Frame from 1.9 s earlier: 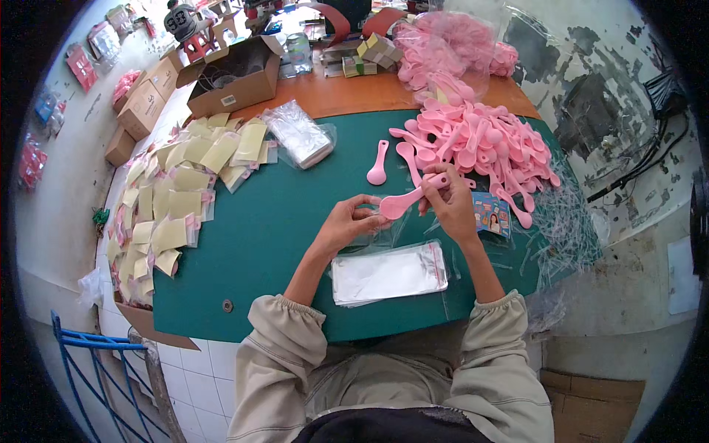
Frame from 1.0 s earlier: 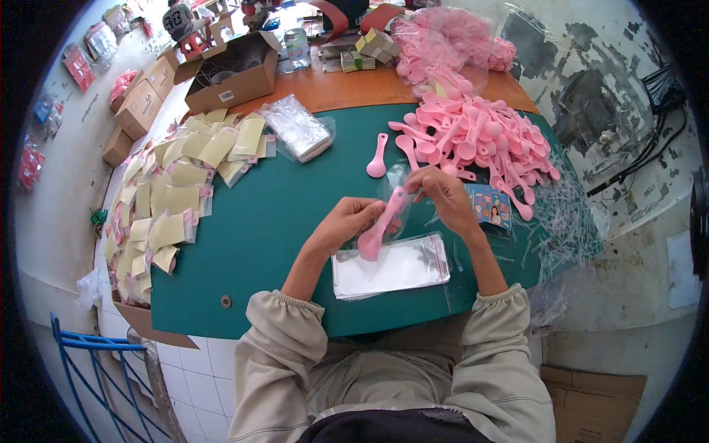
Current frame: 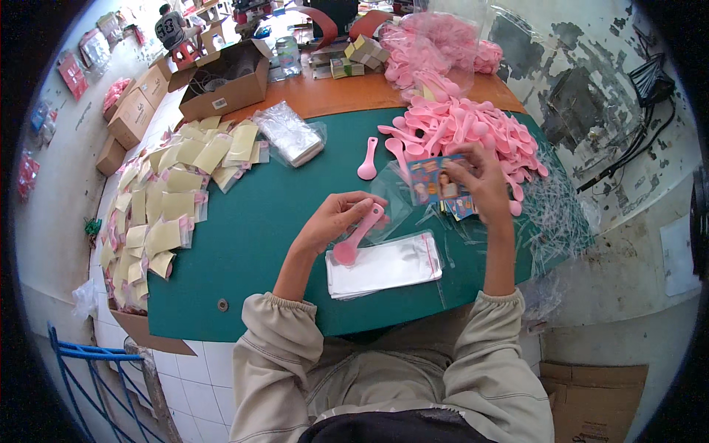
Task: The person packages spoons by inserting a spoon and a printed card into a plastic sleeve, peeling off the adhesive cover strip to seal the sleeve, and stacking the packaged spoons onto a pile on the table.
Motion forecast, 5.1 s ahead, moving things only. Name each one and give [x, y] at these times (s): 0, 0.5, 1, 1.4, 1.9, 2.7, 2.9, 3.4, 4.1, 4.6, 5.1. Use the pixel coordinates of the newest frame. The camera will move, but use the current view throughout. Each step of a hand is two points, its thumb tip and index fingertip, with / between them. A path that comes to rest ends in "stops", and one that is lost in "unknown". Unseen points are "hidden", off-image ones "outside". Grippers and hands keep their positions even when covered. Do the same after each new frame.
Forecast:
pink plastic spoon: [357, 235] [357, 240] [353, 249] [351, 252] [355, 255] [370, 248] [370, 234] [392, 206] [371, 215] stops
clear plastic sleeve: [371, 214] [371, 226] [370, 235] [370, 239] [372, 242] [377, 236] [375, 223] [399, 200] [361, 204] stops
printed card with yellow back: [438, 179] [410, 206] [419, 211] [405, 221] [399, 227] [382, 228] [376, 217] [394, 196] [357, 192] stops
left hand: [372, 200]/[383, 205] [378, 208]/[381, 213] [380, 220]/[383, 211] [381, 223]/[382, 219] [384, 227]/[388, 217] [367, 233]/[367, 210] [352, 232]/[355, 205] [345, 202]/[334, 184] [350, 222]/[342, 206] [355, 232]/[337, 201] [352, 225]/[360, 222]
right hand: [450, 168]/[453, 155] [417, 193]/[421, 181] [426, 202]/[428, 196] [410, 212]/[415, 204] [401, 218]/[409, 208] [407, 222]/[408, 218] [409, 221]/[411, 215] [409, 199]/[410, 199] [386, 214]/[387, 203] [366, 257]/[369, 247] [432, 186]/[436, 174]

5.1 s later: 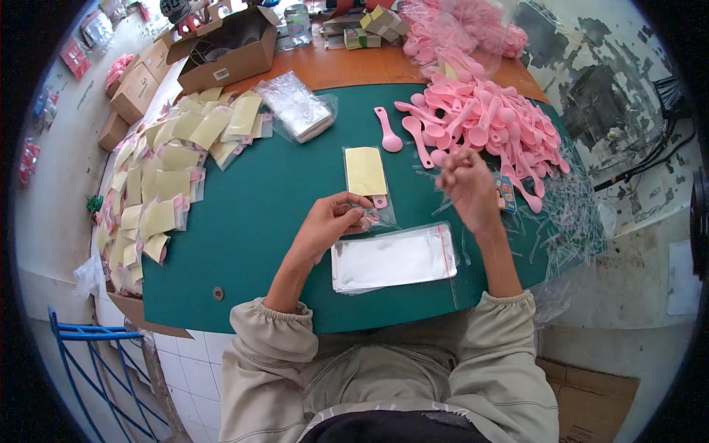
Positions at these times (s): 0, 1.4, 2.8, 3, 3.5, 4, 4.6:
pink plastic spoon: [379, 200] [387, 201] [257, 178] stops
clear plastic sleeve: [368, 186] [374, 179] [237, 181] stops
printed card with yellow back: [364, 172] [372, 173] [236, 181] stops
pink plastic spoon: [418, 138] [418, 138] [412, 142] [443, 133] [445, 208] [423, 189] [386, 227]
clear plastic sleeve: hidden hidden [384, 241] [368, 238] [383, 247] [385, 227] [382, 222]
left hand: [361, 210]/[370, 207] [361, 210]/[358, 192] [397, 225]/[394, 219] [394, 226]/[391, 219] [397, 229]/[392, 221] [389, 213]/[387, 202] [388, 209]/[392, 202]
right hand: [453, 174]/[458, 160] [393, 193]/[398, 185] [419, 164]/[425, 159] [449, 142]/[451, 140] [432, 168]/[434, 162] [450, 151]/[448, 147] [405, 191]/[393, 182]

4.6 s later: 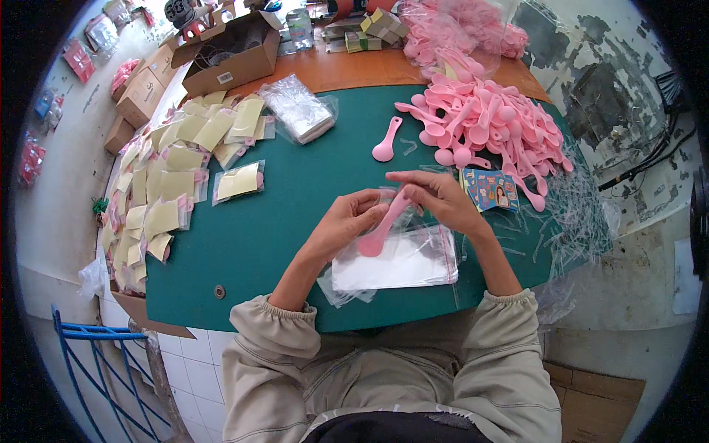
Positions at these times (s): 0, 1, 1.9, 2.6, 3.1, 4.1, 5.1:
pink plastic spoon: [384, 225] [351, 230] [350, 236] [350, 235] [347, 241] [388, 182] hidden
clear plastic sleeve: [382, 221] [369, 207] [374, 208] [368, 216] [370, 227] [402, 179] [374, 188]
printed card with yellow back: [496, 190] [495, 192] [430, 155] [414, 183] [394, 216] [394, 174] [370, 173]
left hand: [388, 208]/[392, 201] [361, 181]/[378, 191] [368, 188]/[385, 198] [368, 188]/[384, 198] [376, 205]/[385, 199] [356, 195]/[352, 177] [363, 214]/[348, 179]
right hand: [405, 190]/[393, 181] [507, 184]/[520, 178] [459, 136]/[465, 133] [436, 159]/[442, 154] [411, 209]/[408, 196] [405, 186]/[412, 184] [375, 244]/[375, 228]

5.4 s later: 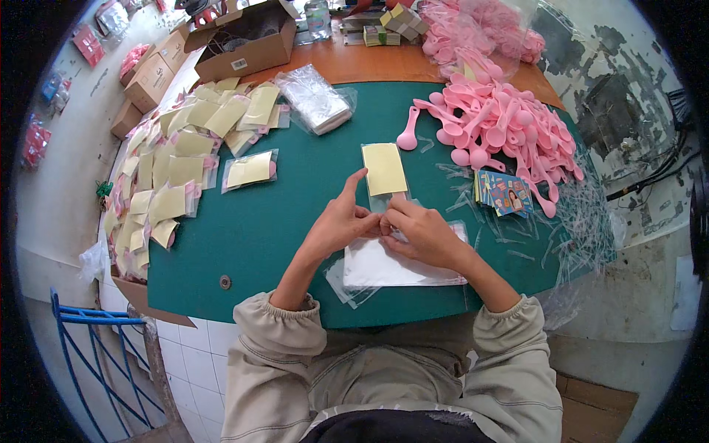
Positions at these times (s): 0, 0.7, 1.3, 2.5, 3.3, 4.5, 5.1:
clear plastic sleeve: [385, 183] [385, 172] [387, 173] [226, 119] stops
printed card with yellow back: [384, 168] [383, 157] [385, 164] [227, 117] stops
printed card with yellow back: [511, 195] [511, 195] [511, 195] [511, 195] [500, 195] [347, 44] [347, 44]
pink plastic spoon: hidden hidden hidden hidden hidden [477, 125] [439, 176]
clear plastic sleeve: hidden hidden hidden hidden hidden [400, 203] [359, 229]
left hand: [376, 215]/[365, 175] [371, 187]/[381, 186] [377, 199]/[369, 195] [235, 151]/[225, 143] [302, 155]/[304, 145] [389, 203]/[387, 198] [383, 204]/[383, 192]
right hand: [387, 240]/[388, 229] [410, 209]/[407, 184] [407, 191]/[409, 191] [614, 162]/[620, 151] [511, 175]/[509, 171] [473, 136]/[483, 110] [447, 164]/[452, 151]

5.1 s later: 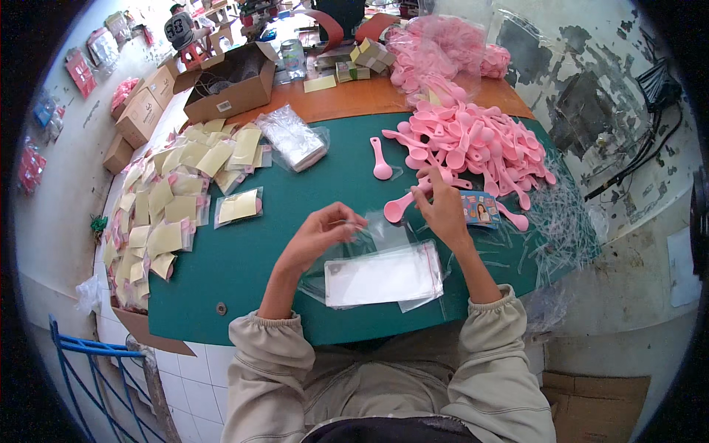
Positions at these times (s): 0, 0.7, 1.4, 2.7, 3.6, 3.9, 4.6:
pink plastic spoon: [408, 199] [388, 202] [382, 213] [345, 249] [352, 262] [372, 224] hidden
clear plastic sleeve: [338, 255] [359, 230] [364, 229] [357, 223] [365, 251] [378, 216] [368, 204]
printed card with yellow back: [480, 209] [480, 209] [480, 209] [473, 187] [369, 251] [375, 210] [362, 189]
left hand: [357, 231]/[357, 220] [356, 221]/[355, 211] [362, 220]/[360, 209] [353, 207]/[369, 212] [363, 232]/[362, 207] [345, 228]/[349, 200] [354, 213]/[361, 212]
right hand: [414, 188]/[419, 175] [415, 178]/[413, 174] [406, 186]/[403, 183] [484, 177]/[494, 171] [384, 231]/[391, 220] [400, 214]/[411, 208] [377, 209]/[380, 192]

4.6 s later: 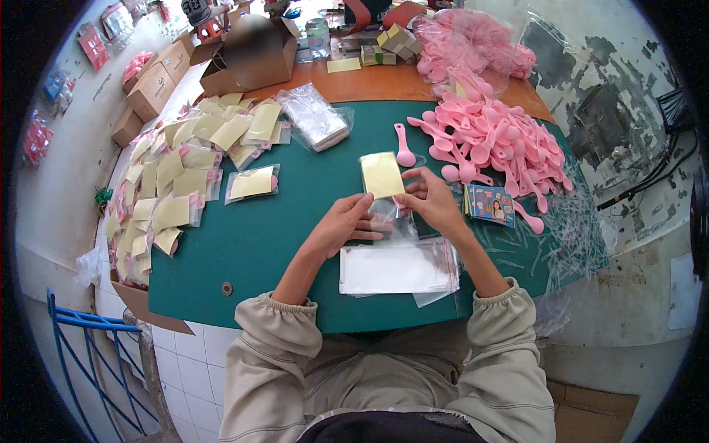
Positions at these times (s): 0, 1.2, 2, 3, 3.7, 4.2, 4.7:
clear plastic sleeve: [387, 192] [381, 184] [380, 184] [386, 182] [382, 183] [382, 183] [361, 183]
printed card with yellow back: [382, 175] [379, 173] [380, 171] [385, 175] [381, 176] [381, 177] [359, 176]
left hand: [372, 200]/[379, 199] [370, 212]/[355, 190] [365, 204]/[370, 196] [371, 207]/[364, 207] [368, 207]/[361, 201] [369, 208]/[364, 192] [352, 194]/[354, 186]
right hand: [396, 198]/[399, 180] [377, 230]/[380, 221] [405, 215]/[406, 195] [402, 199]/[406, 203] [400, 201]/[406, 196] [399, 200]/[402, 185] [402, 198]/[396, 186]

